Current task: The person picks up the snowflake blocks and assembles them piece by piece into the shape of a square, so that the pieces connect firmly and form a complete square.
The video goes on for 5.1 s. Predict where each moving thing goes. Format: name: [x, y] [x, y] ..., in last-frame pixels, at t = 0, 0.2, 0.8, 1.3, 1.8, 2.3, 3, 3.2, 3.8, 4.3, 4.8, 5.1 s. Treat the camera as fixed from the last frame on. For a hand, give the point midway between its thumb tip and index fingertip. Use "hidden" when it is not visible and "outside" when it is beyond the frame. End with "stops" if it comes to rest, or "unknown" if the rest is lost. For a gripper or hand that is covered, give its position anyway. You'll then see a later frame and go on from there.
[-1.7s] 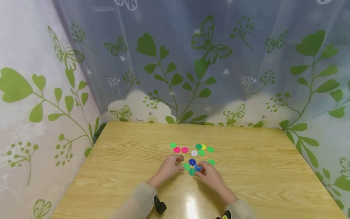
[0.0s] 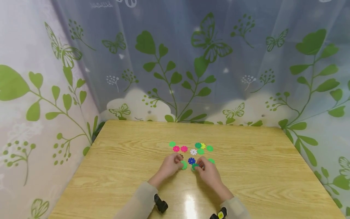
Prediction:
light green snowflake block: [184, 165] [184, 163] [186, 159] [187, 159] [187, 159] [187, 157] [184, 158] [183, 156] [180, 157] stops
dark green snowflake block: [194, 166] [195, 164] [192, 160] [192, 159] [192, 159] [193, 158] [191, 158] [190, 157] [188, 158] stops
left hand: [183, 160] [183, 158] [183, 154] [185, 154] [187, 155] [190, 154] [188, 154] [187, 153] [185, 153] stops
right hand: [195, 163] [195, 161] [194, 157] [194, 156] [193, 157] [194, 155] [194, 156] [198, 155] [214, 159] [213, 165] stops

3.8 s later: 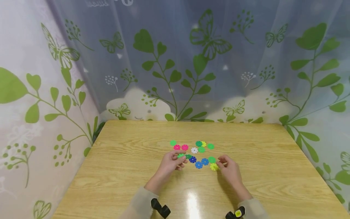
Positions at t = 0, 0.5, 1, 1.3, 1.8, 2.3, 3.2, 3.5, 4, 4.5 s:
yellow snowflake block: [214, 167] [213, 166] [215, 166] [216, 166] [213, 164] [209, 160] [198, 159] [196, 159] stops
right hand: [215, 158] [214, 163] [213, 164] [214, 164] [211, 159] [207, 157] [197, 155] [195, 156] stops

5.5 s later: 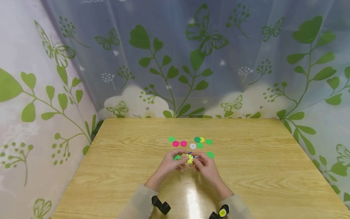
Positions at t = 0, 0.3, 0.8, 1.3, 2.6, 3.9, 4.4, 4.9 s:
light green snowflake block: [211, 155] [211, 155] [211, 155] [210, 155] [207, 153] [194, 154] stops
right hand: [192, 154] [198, 153] [209, 148] [211, 149] [207, 151] [193, 152] stops

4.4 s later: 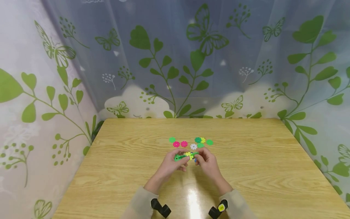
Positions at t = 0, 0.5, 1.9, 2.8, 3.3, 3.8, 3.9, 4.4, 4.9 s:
light green snowflake block: [195, 154] [195, 156] [191, 155] [189, 155] stops
blue snowflake block: [204, 158] [204, 158] [204, 158] [204, 158] [205, 157] [205, 157] [205, 157] [200, 153] [196, 152]
right hand: [194, 153] [195, 154] [203, 153] [204, 155] [204, 155] [205, 152] [204, 152] [200, 150] [197, 149]

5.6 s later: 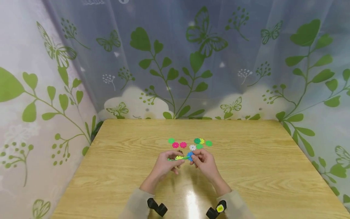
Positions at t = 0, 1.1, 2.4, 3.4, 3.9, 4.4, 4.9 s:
light green snowflake block: [170, 159] [173, 174] [176, 184] [175, 181] stops
dark green snowflake block: [173, 159] [178, 169] [178, 178] [177, 175] stops
yellow snowflake block: [179, 158] [183, 164] [181, 172] [179, 169] stops
light green snowflake block: [185, 158] [187, 160] [182, 165] hidden hidden hidden hidden
blue snowflake block: [190, 156] [191, 155] [183, 158] [181, 156] stops
blue snowflake block: [197, 162] [197, 162] [197, 162] [197, 162] [198, 159] [195, 156] [191, 156]
right hand: [190, 153] [191, 150] [199, 151] [194, 159] [196, 158] [193, 154] [190, 154]

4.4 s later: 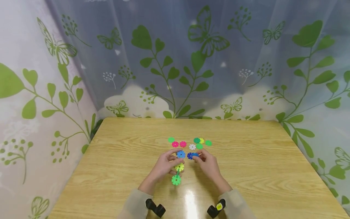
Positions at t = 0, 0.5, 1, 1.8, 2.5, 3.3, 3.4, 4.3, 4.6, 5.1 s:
blue snowflake block: [195, 155] [191, 155] [190, 154] [190, 154] [189, 154] [188, 156] [188, 156] [184, 155] stops
right hand: [193, 154] [190, 153] [190, 153] [189, 152] [189, 153] [188, 155] [188, 155] [199, 149] [204, 144] [207, 140]

